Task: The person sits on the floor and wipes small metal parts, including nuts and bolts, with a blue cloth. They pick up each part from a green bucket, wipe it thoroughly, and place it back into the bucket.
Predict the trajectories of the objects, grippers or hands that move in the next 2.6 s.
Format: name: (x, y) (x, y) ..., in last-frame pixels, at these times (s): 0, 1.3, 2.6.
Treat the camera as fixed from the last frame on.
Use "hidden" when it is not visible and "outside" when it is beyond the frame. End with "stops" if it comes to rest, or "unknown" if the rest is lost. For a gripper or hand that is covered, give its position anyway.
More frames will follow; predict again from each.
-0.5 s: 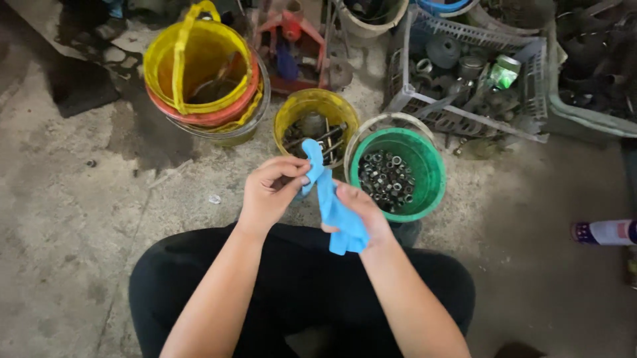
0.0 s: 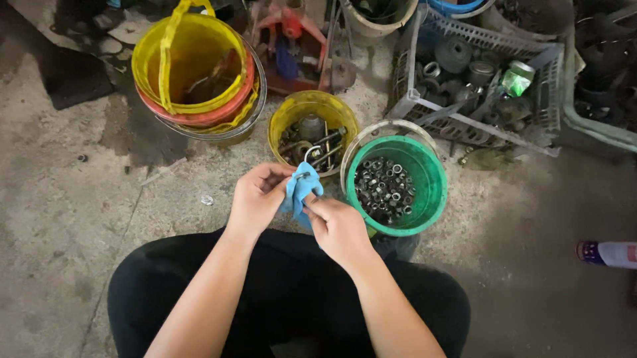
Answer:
blue cloth: (303, 194) (301, 187) (303, 207)

